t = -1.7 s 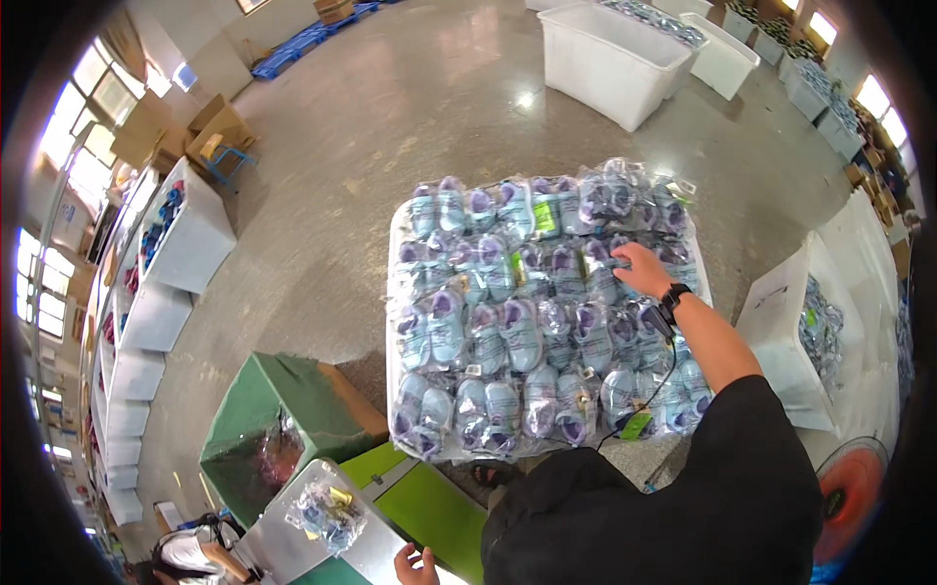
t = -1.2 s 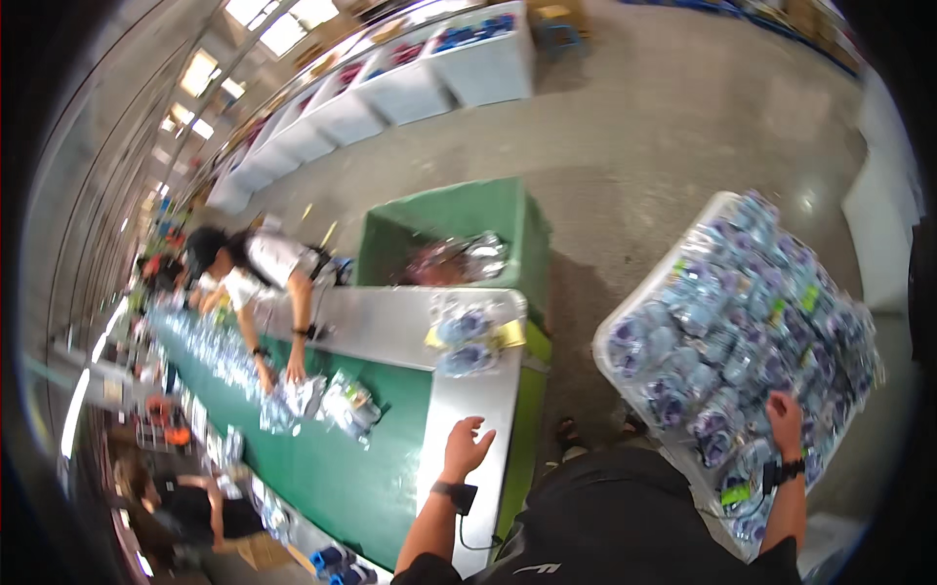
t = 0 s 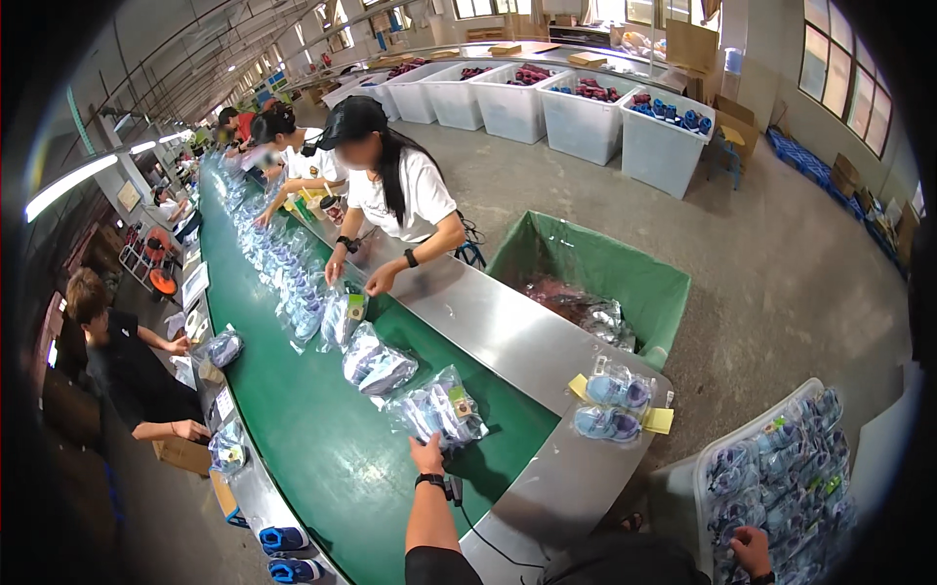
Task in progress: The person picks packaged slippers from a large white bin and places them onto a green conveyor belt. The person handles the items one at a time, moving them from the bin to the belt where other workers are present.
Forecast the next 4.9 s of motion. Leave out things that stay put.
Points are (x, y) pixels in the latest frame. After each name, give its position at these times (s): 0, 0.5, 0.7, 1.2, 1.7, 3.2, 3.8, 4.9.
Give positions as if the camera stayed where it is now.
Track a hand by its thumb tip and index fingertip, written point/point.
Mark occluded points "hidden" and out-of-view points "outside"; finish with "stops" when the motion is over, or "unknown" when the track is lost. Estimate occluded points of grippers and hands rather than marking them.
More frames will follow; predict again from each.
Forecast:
bagged pair of light blue shoes: (441, 411) (497, 439) (539, 475) (566, 471) (654, 491) (783, 514) stops
bagged pair of light blue shoes: (378, 364) (378, 364) (378, 364) (378, 364) (378, 364) (378, 364) (378, 364) (430, 417)
left hand: (436, 433)/(415, 433) (493, 462)/(469, 450) (510, 489)/(493, 473) (553, 488)/(520, 452) (610, 487)/(603, 463) (581, 510)/(573, 497) (422, 474)/(409, 461) (471, 449)/(449, 432)
right hand: (733, 543)/(737, 535) (720, 544)/(722, 535) (714, 547)/(718, 538) (700, 514)/(702, 500) (667, 531)/(678, 501) (794, 508)/(804, 493) (733, 535)/(740, 518) (708, 556)/(714, 544)

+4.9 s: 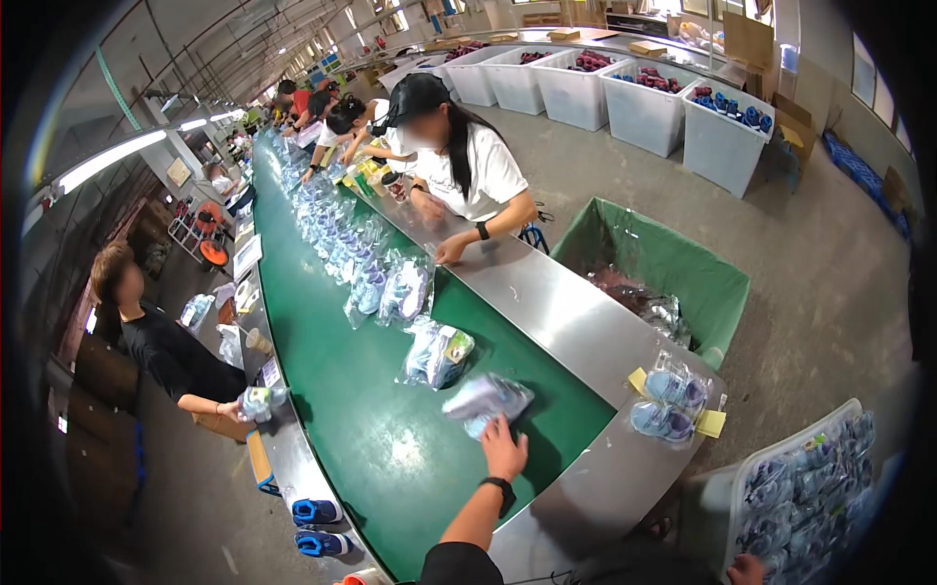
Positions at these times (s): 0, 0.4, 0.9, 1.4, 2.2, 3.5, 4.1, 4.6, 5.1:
bagged pair of light blue shoes: (488, 401) (516, 437) (558, 433) (779, 493) (882, 463) hidden hidden hidden hidden
bagged pair of light blue shoes: (436, 354) (436, 354) (436, 354) (436, 354) (436, 354) (436, 354) (485, 391) (493, 395) (553, 445)
left hand: (522, 436)/(503, 416) (505, 451)/(500, 452) (508, 437)/(532, 435) (702, 455)/(725, 453) (673, 492)/(668, 494) (565, 494)/(552, 480) (470, 401)/(453, 394) (505, 410)/(485, 403) (546, 440)/(555, 442)
right hand: (730, 571)/(738, 558) (728, 563)/(736, 551) (752, 539)/(759, 522) (773, 522)/(786, 497) (865, 489)/(877, 468) (791, 531)/(800, 515) (742, 565)/(753, 550) (733, 573)/(741, 561) (733, 566)/(741, 551)

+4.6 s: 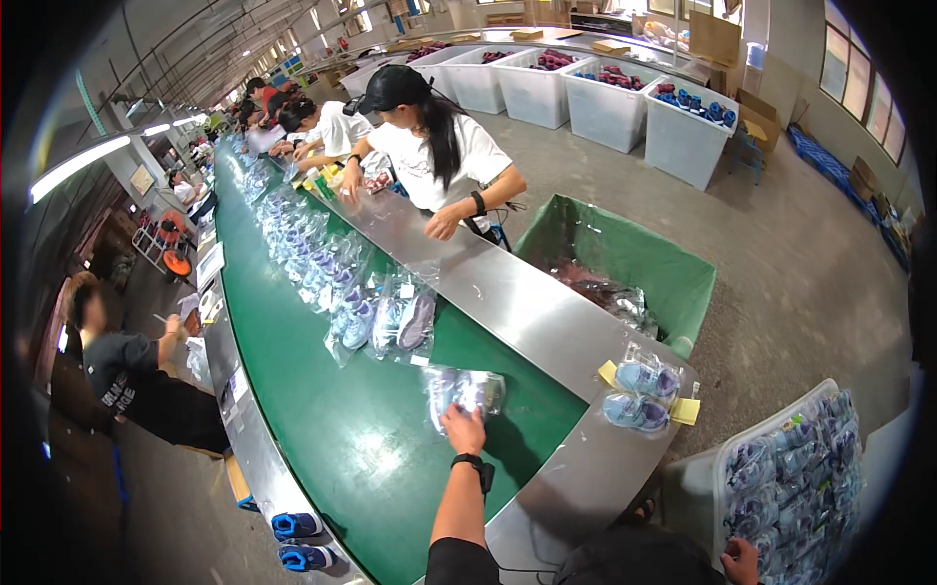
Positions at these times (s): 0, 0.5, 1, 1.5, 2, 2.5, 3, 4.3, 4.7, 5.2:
bagged pair of light blue shoes: (463, 395) (521, 437) (565, 439) (704, 471) (799, 487) (863, 405) (851, 402) hidden hidden hidden
bagged pair of light blue shoes: (403, 319) (403, 319) (403, 319) (403, 319) (403, 319) (403, 319) (403, 319) (403, 319) (438, 357) (516, 424)
left hand: (475, 409)/(455, 404) (520, 437)/(528, 439) (504, 436)/(536, 421) (623, 438)/(660, 438) (718, 457)/(738, 463) (705, 457)/(707, 468) (608, 503)/(601, 504) (431, 404)/(431, 408) (463, 389)/(466, 395) (509, 484)/(510, 488)
right hand: (725, 555)/(732, 542) (724, 548)/(730, 533) (737, 516)/(745, 497) (752, 499)/(767, 465) (721, 532)/(758, 468) (835, 423)/(846, 410) (823, 422)/(834, 408) (754, 538)/(764, 521) (743, 554)/(753, 537) (721, 531)/(729, 513)

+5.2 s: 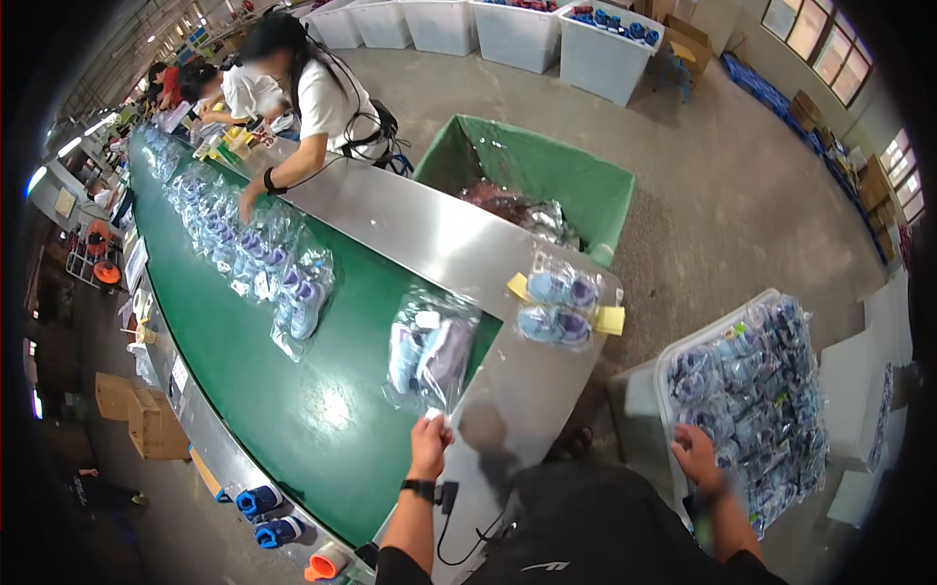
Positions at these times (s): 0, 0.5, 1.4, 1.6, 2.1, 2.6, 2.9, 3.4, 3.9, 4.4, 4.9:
bagged pair of light blue shoes: (430, 352) (443, 431) (441, 426) (447, 434) (462, 456) (451, 474) (477, 481) (478, 466) (482, 462) (524, 447) (629, 383)
left hand: (438, 416)/(440, 420) (433, 474)/(422, 468) (512, 426)/(504, 426) (514, 440)/(510, 441) (490, 509)/(489, 512) (473, 557)/(471, 560) (484, 563)/(483, 565) (447, 506)/(451, 511) (459, 484)/(448, 481) (499, 441)/(537, 444) (611, 390)/(631, 390)
right hand: (673, 446)/(678, 428) (599, 419)/(593, 400) (600, 424)/(594, 406) (606, 420)/(599, 403) (527, 436)/(508, 402) (520, 452)/(519, 449) (538, 472)/(540, 469) (500, 438)/(505, 436) (509, 441)/(506, 426) (587, 454)/(570, 394) (688, 385)/(680, 359)

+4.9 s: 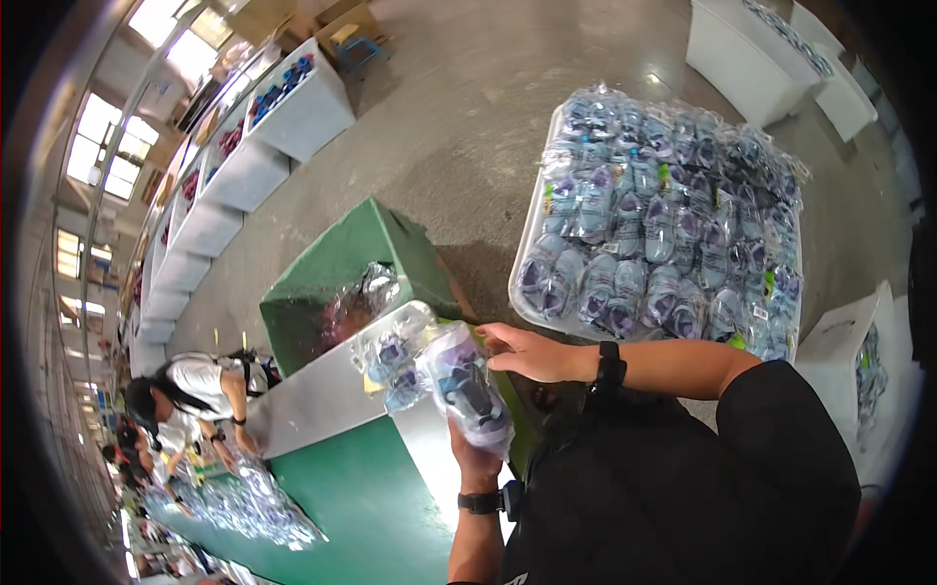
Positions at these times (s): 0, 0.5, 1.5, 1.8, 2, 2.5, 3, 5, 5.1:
bagged pair of light blue shoes: (466, 386) (534, 293) (600, 262) (595, 261) (590, 261) (574, 305) (573, 202) (577, 151) (571, 162)
left hand: (450, 412)/(472, 389) (523, 404)/(500, 385) (480, 469)/(470, 459) (485, 474)/(478, 466) (487, 466)/(480, 458) (488, 454)/(481, 448) (490, 454)/(485, 449) (499, 494)/(497, 493) (498, 496)/(496, 496)
right hand: (479, 362)/(474, 333) (544, 284)/(540, 253) (627, 268)/(614, 233) (622, 267)/(607, 234) (616, 267)/(601, 235) (604, 306)/(579, 276) (596, 208)/(583, 176) (601, 146)/(597, 154) (587, 165)/(587, 173)

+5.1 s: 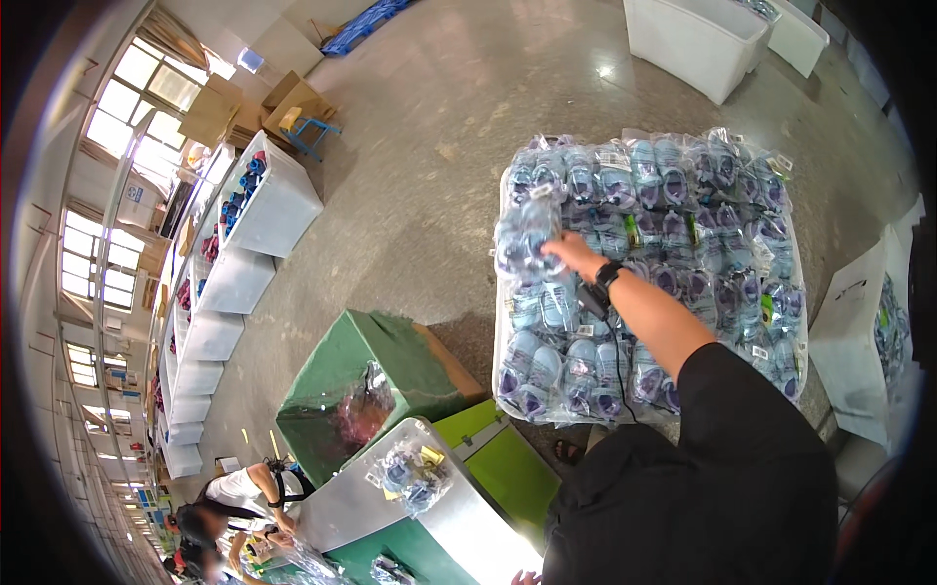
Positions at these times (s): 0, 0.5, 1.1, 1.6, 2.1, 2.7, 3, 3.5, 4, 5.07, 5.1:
bagged pair of light blue shoes: (391, 570) (391, 570) (391, 570) (391, 570) (406, 574) (401, 551) (413, 547) (461, 544) (578, 414) hidden hidden
bagged pair of light blue shoes: hidden hidden hidden (320, 563) (320, 563) (320, 563) (320, 563) (320, 563) hidden outside outside
left hand: (525, 566)/(526, 563) (546, 577)/(547, 572) (536, 579)/(535, 573) (501, 568)/(493, 571) (435, 573)/(435, 579) (412, 556)/(413, 567) (422, 552)/(424, 543) (462, 554)/(445, 521) (510, 512)/(500, 491) outside outside
right hand: (543, 246)/(547, 252) (545, 233)/(548, 241) (556, 245)/(576, 246) (620, 266)/(622, 249) (649, 348)/(643, 335) (634, 416)/(622, 402) (582, 453)/(572, 436) (495, 547)/(482, 512) (608, 383)/(596, 373) (608, 357)/(600, 341) (606, 361)/(597, 345)

